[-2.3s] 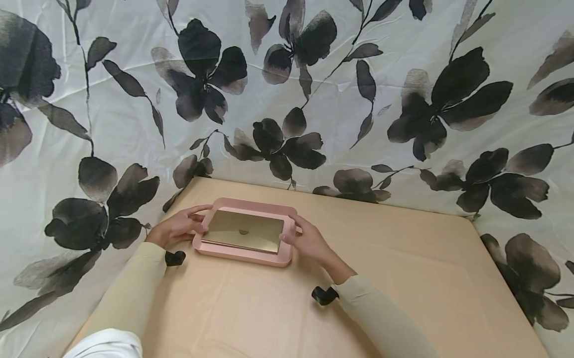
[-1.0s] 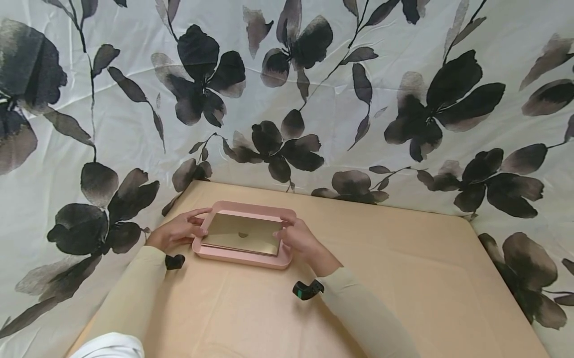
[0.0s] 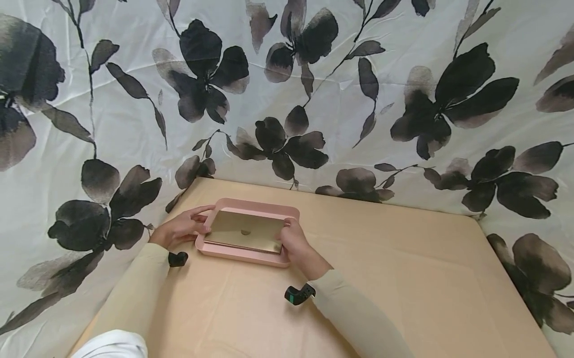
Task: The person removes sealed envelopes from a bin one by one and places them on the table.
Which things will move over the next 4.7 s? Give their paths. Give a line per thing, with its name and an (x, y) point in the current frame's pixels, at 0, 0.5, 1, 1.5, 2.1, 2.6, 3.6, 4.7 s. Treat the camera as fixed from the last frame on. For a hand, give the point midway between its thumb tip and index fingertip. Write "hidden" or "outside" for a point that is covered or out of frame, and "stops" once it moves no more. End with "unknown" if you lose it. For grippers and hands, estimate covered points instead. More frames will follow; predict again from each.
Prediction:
gold envelope: (246, 231) (246, 231) (244, 231) (244, 230) (244, 230) (244, 228) (248, 224) (258, 220)
right hand: (279, 228) (278, 228) (276, 226) (276, 225) (277, 225) (274, 225) (281, 222) (291, 218)

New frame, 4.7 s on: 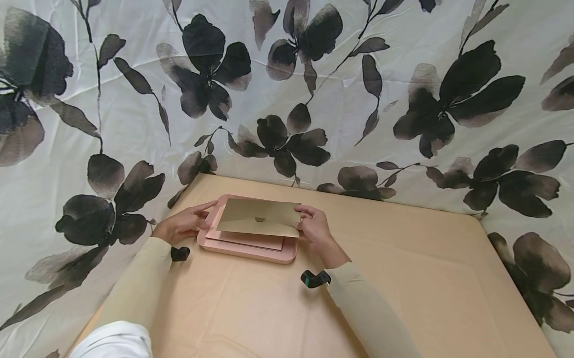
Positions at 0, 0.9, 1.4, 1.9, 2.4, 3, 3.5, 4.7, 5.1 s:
gold envelope: (259, 218) (271, 219) (276, 220) (283, 221) (290, 221) (298, 222) (305, 221) (323, 219) (329, 221)
right hand: (293, 216) (303, 217) (309, 217) (316, 219) (323, 220) (331, 220) (338, 220) (357, 219) (362, 220)

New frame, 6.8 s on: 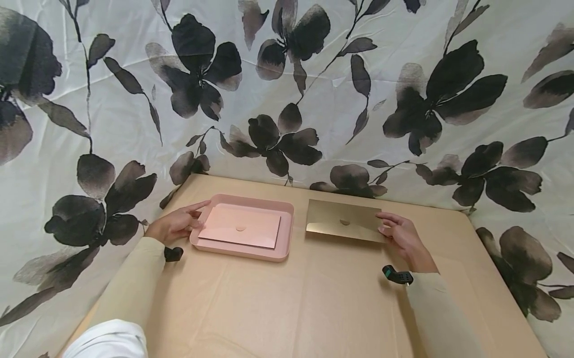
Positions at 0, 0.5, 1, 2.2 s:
gold envelope: (344, 221) (350, 220) (353, 216) (369, 214)
right hand: (377, 222) (381, 220) (384, 215) (399, 212)

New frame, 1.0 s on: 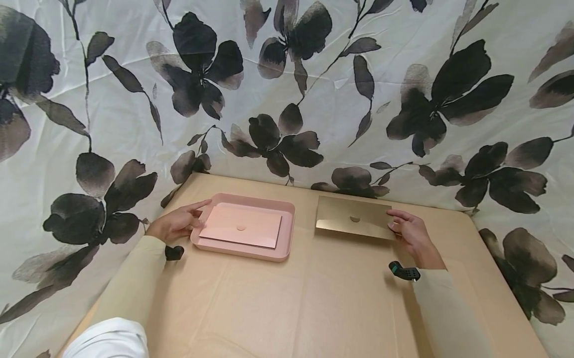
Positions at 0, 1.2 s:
gold envelope: (354, 218) (371, 215)
right hand: (386, 217) (402, 214)

